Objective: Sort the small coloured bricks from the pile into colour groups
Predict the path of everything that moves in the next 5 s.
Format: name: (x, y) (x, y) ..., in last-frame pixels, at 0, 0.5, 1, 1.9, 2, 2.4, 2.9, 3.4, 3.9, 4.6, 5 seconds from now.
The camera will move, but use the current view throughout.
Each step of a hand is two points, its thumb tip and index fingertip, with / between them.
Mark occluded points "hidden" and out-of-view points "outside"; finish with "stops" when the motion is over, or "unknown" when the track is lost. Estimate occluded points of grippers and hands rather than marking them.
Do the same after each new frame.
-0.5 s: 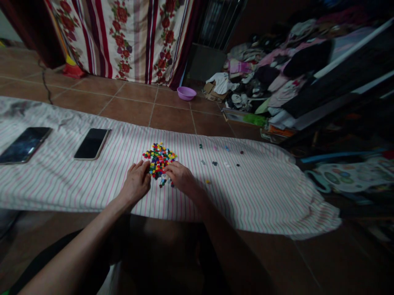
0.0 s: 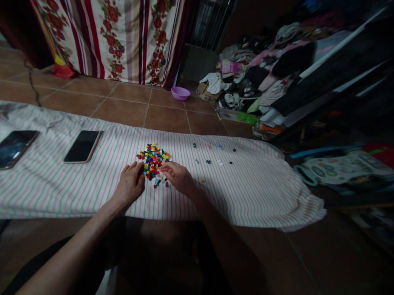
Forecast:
red brick: (161, 170) (202, 170) (224, 181) (218, 181) stops
left hand: (142, 175)/(144, 164) (142, 175)/(144, 165) (143, 175)/(145, 166) (143, 175)/(145, 165) (143, 175)/(145, 165) (142, 174)/(146, 167) (147, 185)/(141, 167) (146, 181)/(143, 167) (145, 180)/(144, 167) (145, 177)/(145, 165) (147, 174)/(147, 164)
right hand: (165, 172)/(162, 171) (205, 172)/(201, 172) (226, 182)/(221, 182) (219, 184)/(215, 182) (219, 183)/(215, 181) (205, 177)/(201, 178) (169, 177)/(165, 178) (155, 174)/(152, 175) (153, 176)/(150, 176) (158, 174)/(154, 174) (161, 172)/(158, 171)

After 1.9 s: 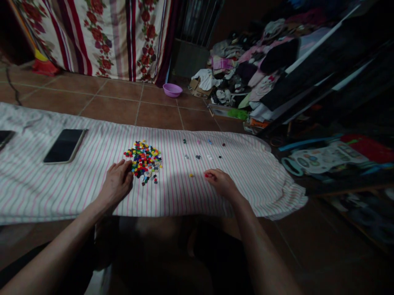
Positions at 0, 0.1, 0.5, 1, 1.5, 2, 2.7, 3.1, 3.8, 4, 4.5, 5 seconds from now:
grey brick: hidden hidden hidden hidden hidden hidden hidden (147, 165) (157, 164) (163, 163) (198, 156) (200, 158)
left hand: (130, 173)/(133, 163) (131, 172)/(133, 163) (130, 172)/(134, 164) (135, 182)/(129, 165) (133, 178)/(131, 164) (133, 178)/(132, 165) (133, 174)/(133, 162) (134, 172)/(135, 161) (138, 170)/(137, 161) stops
right hand: (208, 178)/(204, 177) (208, 177)/(205, 175) (194, 172)/(191, 172) (158, 173)/(154, 175) (144, 171)/(141, 173) (142, 173)/(139, 174) (147, 171)/(143, 171) (149, 168)/(146, 168) (159, 167)/(157, 165) (165, 165)/(163, 164) (201, 160)/(198, 158) (203, 161)/(200, 160)

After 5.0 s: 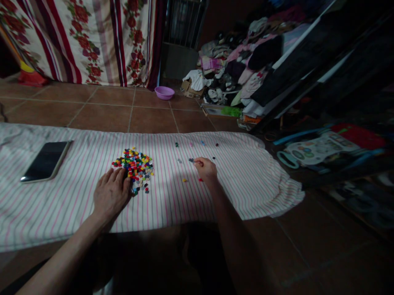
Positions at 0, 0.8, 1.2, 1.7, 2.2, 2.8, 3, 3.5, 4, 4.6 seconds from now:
red brick: hidden hidden hidden hidden (146, 185) (172, 175) (189, 172) (201, 177) stops
left hand: (129, 181)/(126, 171) (123, 180)/(124, 171) (121, 184)/(124, 173) (122, 185)/(124, 174) (122, 186)/(125, 174) (123, 185)/(124, 174) (126, 187)/(125, 174) (134, 195)/(126, 173) stops
right hand: (196, 164)/(194, 162) (176, 166)/(173, 167) (150, 187)/(147, 187) (149, 187)/(144, 190) (151, 186)/(147, 188) (174, 177)/(171, 177) (192, 174)/(188, 173) (203, 179)/(200, 177) stops

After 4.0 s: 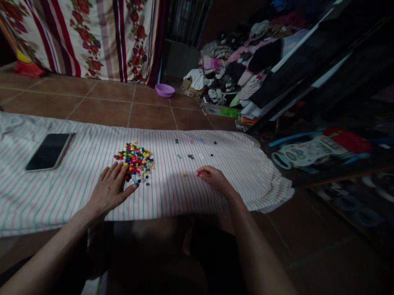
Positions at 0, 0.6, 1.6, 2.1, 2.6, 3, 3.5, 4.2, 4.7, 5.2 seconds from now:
black brick: hidden hidden hidden (144, 172) (152, 170) (185, 154) (215, 154) stops
left hand: (135, 186)/(127, 166) (134, 185)/(127, 167) (130, 180)/(127, 166) stops
right hand: (201, 175)/(197, 174) (200, 175)/(197, 174) (154, 177)/(150, 177) (148, 175)/(146, 178) (157, 171)/(153, 170) (187, 158)/(186, 154) (217, 156)/(216, 153) (215, 158)/(214, 155) stops

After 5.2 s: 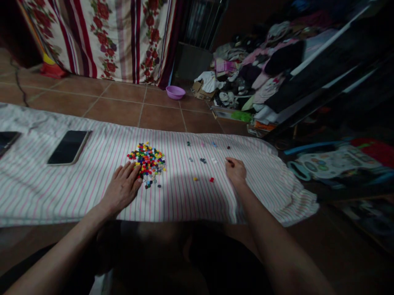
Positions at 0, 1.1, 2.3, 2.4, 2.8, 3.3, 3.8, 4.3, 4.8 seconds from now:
left hand: (140, 180)/(140, 167) (134, 190)/(125, 170) (134, 176)/(140, 161) (132, 176)/(139, 161) (135, 176)/(141, 163) (138, 175)/(147, 170) stops
right hand: (227, 162)/(225, 159) (157, 185)/(156, 178) (157, 181)/(155, 178) (158, 180)/(155, 177) (158, 178)/(155, 175) (160, 177)/(152, 171) (156, 179)/(150, 174) (157, 177)/(152, 175) (152, 178)/(150, 176)

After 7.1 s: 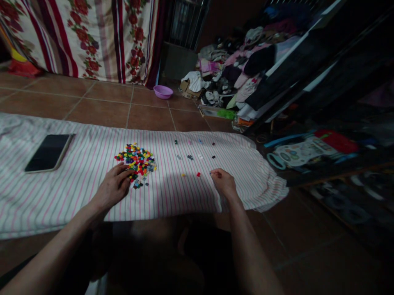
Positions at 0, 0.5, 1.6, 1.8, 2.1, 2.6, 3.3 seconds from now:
left hand: (128, 177)/(133, 172) (128, 177)/(134, 171) (126, 176)/(130, 172) (124, 176)/(129, 172) (122, 177)/(128, 173) (121, 182)/(129, 178) (121, 182)/(128, 177)
right hand: (214, 175)/(211, 174) (216, 174)/(213, 174) (149, 182)/(144, 180) (147, 182)/(142, 179) (145, 179)/(140, 175) (145, 178)/(138, 174) (142, 178)/(135, 176)

